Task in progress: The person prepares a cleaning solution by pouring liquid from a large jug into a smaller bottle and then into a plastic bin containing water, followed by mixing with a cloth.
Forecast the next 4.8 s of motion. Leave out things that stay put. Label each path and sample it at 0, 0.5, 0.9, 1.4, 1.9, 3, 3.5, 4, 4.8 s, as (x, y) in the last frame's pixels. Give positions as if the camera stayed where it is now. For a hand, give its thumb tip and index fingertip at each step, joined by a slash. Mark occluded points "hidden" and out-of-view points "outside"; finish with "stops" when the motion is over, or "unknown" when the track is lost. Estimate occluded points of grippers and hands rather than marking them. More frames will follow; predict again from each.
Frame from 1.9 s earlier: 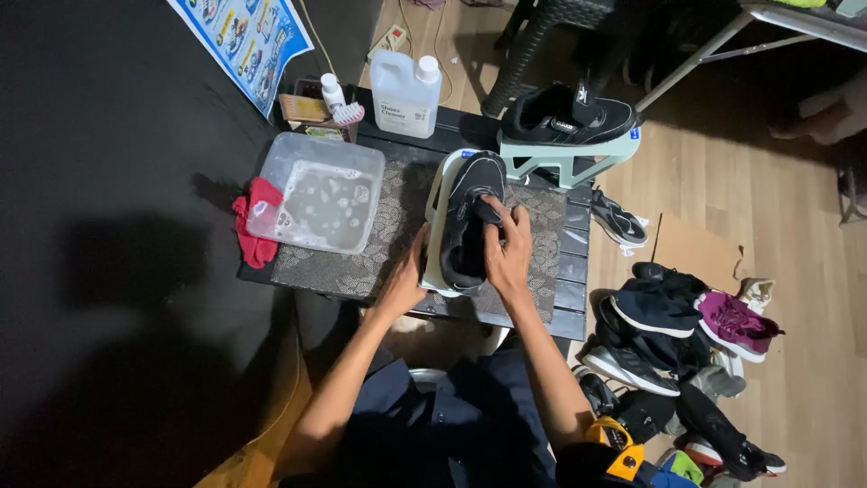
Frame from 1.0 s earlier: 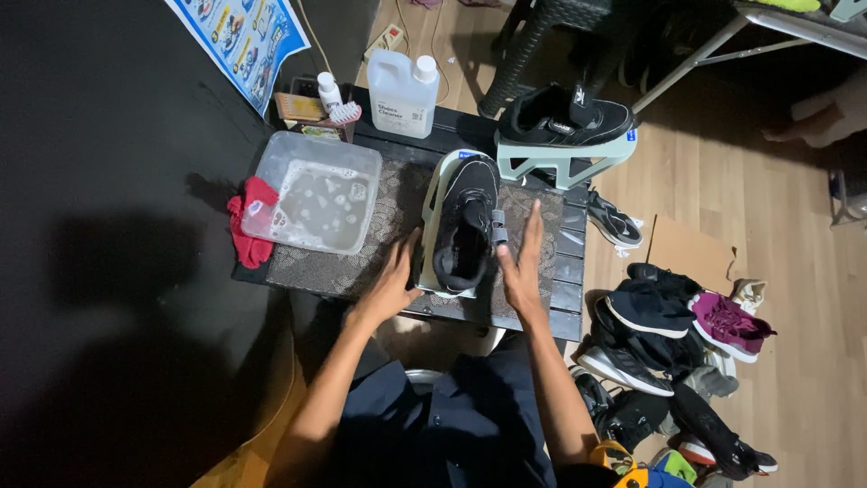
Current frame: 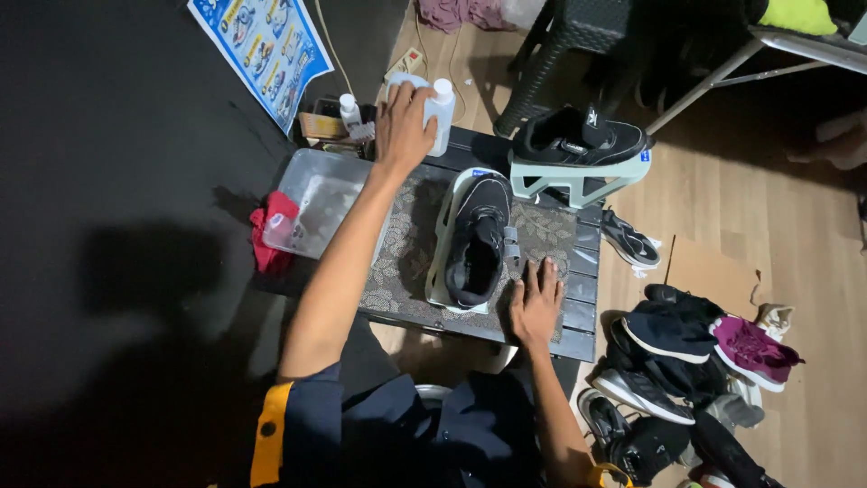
left hand: (432, 118)/(432, 97) (443, 102)/(434, 77) (440, 102)/(435, 81) (443, 93)/(440, 78) (442, 100)/(441, 88) (464, 100)/(434, 90) (446, 103)/(447, 87) (463, 114)/(444, 63) (455, 101)/(437, 85)

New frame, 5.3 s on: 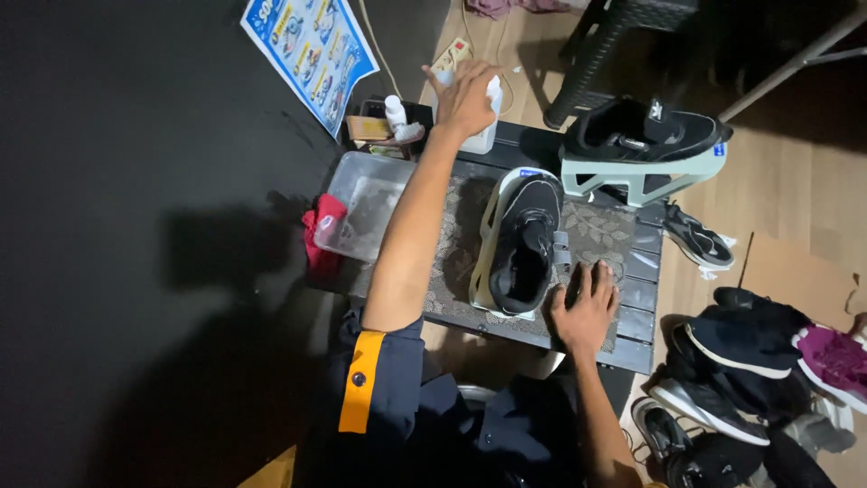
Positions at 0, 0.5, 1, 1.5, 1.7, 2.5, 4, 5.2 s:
white screw cap: (493, 87) (504, 60) (480, 62) (476, 145) (472, 201) (478, 205) stops
left hand: (481, 105)/(504, 72) (518, 70)/(504, 55) (490, 70)/(486, 48) (479, 163)/(477, 141) (470, 213)/(469, 192) (493, 87)/(486, 78) (513, 83)/(492, 77) (512, 109)/(489, 130)

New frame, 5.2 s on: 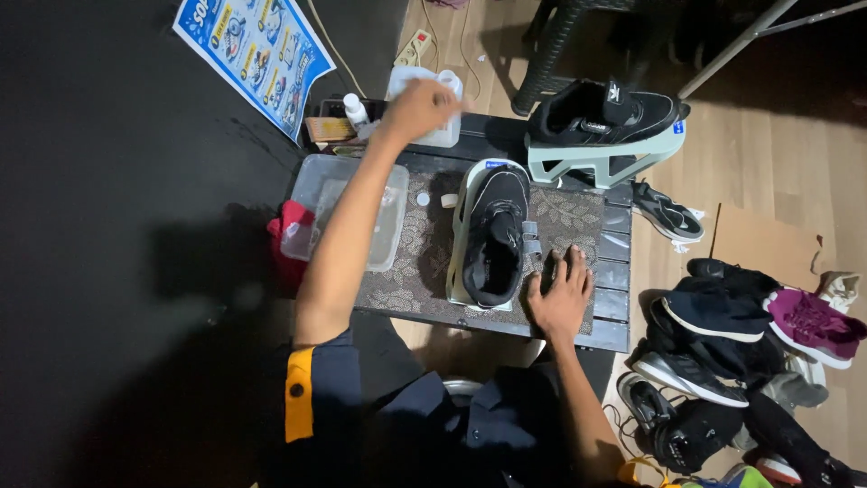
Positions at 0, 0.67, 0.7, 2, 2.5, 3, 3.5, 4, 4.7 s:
translucent white plastic jug: (429, 117) (428, 119) (429, 119) (420, 311) (463, 339) (503, 363) (535, 325) (555, 320) (574, 312)
white screw cap: (448, 201) (448, 201) (448, 201) (448, 201) (448, 201) (448, 201) (448, 201) (443, 209) (435, 223)
left hand: (471, 103)/(450, 125) (438, 111)/(429, 87) (439, 112)/(429, 87) (521, 236)/(489, 232) (576, 361)/(557, 319) (585, 374)/(582, 326) (474, 131)/(484, 113) (439, 212)/(441, 202) (437, 234)/(442, 215)
right hand: (537, 275)/(553, 255) (535, 275)/(553, 255) (535, 275)/(553, 255) (583, 238)/(582, 215) (537, 287)/(547, 298) (551, 273)/(539, 272) (568, 275)/(543, 256) (595, 269)/(571, 246) (625, 268)/(598, 238)

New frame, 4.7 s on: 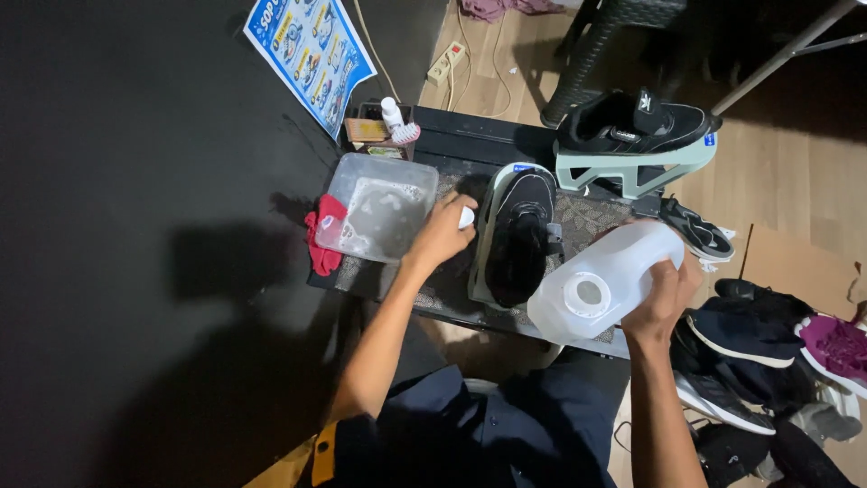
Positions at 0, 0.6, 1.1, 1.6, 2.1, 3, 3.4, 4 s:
translucent white plastic jug: (604, 282) (622, 275) (629, 278) (634, 280) (636, 282) (636, 276) (634, 277) (632, 293)
white screw cap: (466, 217) hidden hidden hidden hidden (529, 297) (539, 275) (540, 284)
left hand: (468, 227)/(473, 209) (465, 397)/(477, 380) (471, 360)/(467, 360) (505, 359)/(475, 368) (518, 345)/(500, 339) (530, 326)/(546, 289) (547, 301)/(550, 255) (544, 308)/(549, 264)
right hand: (653, 258)/(628, 231) (678, 253)/(651, 223) (684, 259)/(655, 225) (691, 262)/(666, 228) (695, 262)/(666, 229) (690, 256)/(664, 223) (672, 251)/(662, 218) (651, 246)/(646, 202)

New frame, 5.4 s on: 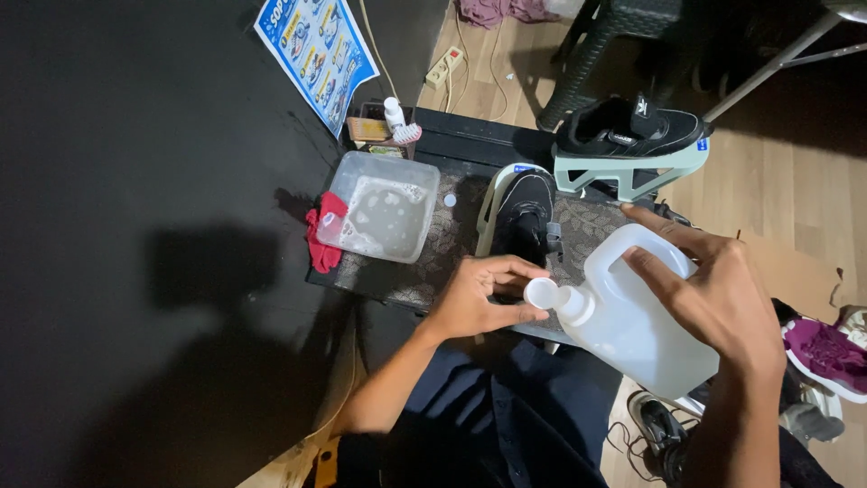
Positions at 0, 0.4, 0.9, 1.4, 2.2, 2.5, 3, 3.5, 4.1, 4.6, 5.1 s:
translucent white plastic jug: (639, 314) (639, 316) (642, 316) (644, 316) (645, 274) (643, 270) (627, 269) (620, 273) (610, 276) stops
white screw cap: (542, 293) (542, 294) (543, 294) (545, 294) (513, 240) (446, 196) (385, 190) (393, 194) (457, 194) hidden hidden
left hand: (543, 319)/(548, 277) (544, 320)/(549, 278) (545, 320)/(550, 279) (546, 319)/(552, 278) (521, 264)/(517, 227) (461, 214)/(449, 182) (394, 202)/(383, 179) (400, 202)/(394, 182) (460, 204)/(462, 175) (464, 216)/(460, 197) (460, 211)/(462, 223)
right hand: (636, 253)/(626, 218) (635, 256)/(627, 220) (635, 255)/(627, 223) (636, 254)/(630, 221) (688, 255)/(694, 201) (689, 260)/(693, 243) (663, 274)/(675, 263) (653, 282)/(668, 267) (639, 277)/(653, 260) (639, 270)/(648, 255) (640, 269)/(650, 255)

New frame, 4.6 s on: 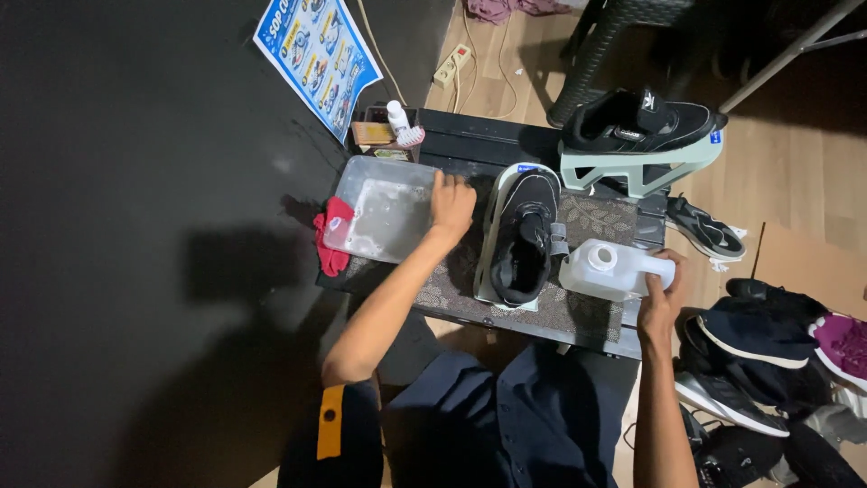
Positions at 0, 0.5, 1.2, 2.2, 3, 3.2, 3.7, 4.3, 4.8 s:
small translucent inner plug: hidden hidden hidden hidden hidden (515, 169) (610, 253) hidden hidden
left hand: (468, 216)/(463, 197) (463, 211)/(466, 223) (466, 216)/(472, 220) (464, 226)/(468, 230) (469, 189)/(465, 192) (516, 187)/(520, 185) (607, 258)/(606, 261) (601, 251)/(617, 252) (587, 274)/(619, 246)

